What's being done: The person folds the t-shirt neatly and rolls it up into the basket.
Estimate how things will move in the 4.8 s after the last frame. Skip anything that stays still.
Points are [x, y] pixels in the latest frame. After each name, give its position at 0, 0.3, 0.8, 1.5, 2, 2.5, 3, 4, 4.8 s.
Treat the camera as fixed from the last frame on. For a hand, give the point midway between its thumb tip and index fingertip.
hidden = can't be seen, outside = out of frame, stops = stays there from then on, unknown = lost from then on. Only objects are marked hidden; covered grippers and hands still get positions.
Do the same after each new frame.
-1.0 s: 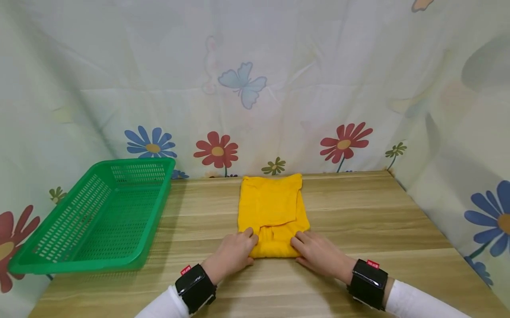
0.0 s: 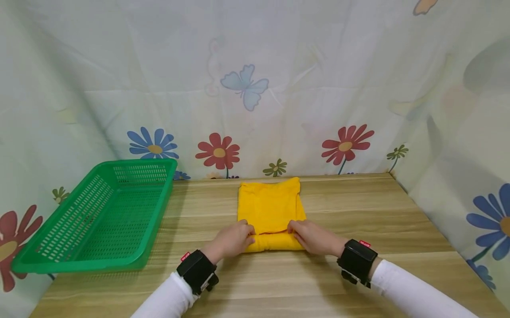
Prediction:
left hand: [259, 237] [259, 236] [259, 235] [257, 238] [255, 228] [255, 227] [257, 232] [254, 226] [256, 223]

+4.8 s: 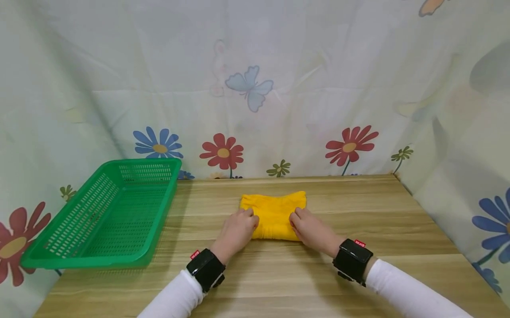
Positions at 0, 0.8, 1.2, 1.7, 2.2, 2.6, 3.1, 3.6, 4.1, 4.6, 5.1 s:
right hand: [294, 225] [294, 231] [295, 228] [294, 220] [293, 217] [293, 219] [294, 222] [294, 226] [294, 217] [294, 211] [295, 215]

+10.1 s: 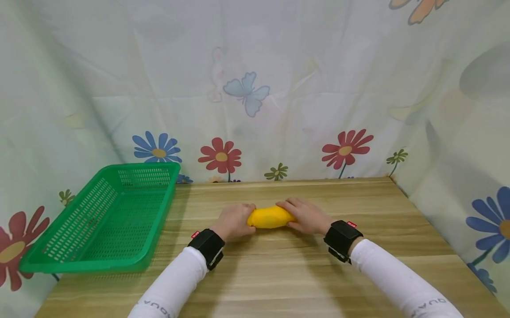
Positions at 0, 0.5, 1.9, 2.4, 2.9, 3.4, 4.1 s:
yellow t-shirt: [269, 217] [262, 212] [187, 176] [158, 176] [143, 181] [132, 186] [151, 193]
left hand: [259, 218] [249, 215] [180, 186] [153, 189] [137, 196] [128, 201] [150, 200]
right hand: [284, 213] [280, 209] [256, 223] [244, 228] [233, 233] [230, 237] [228, 239]

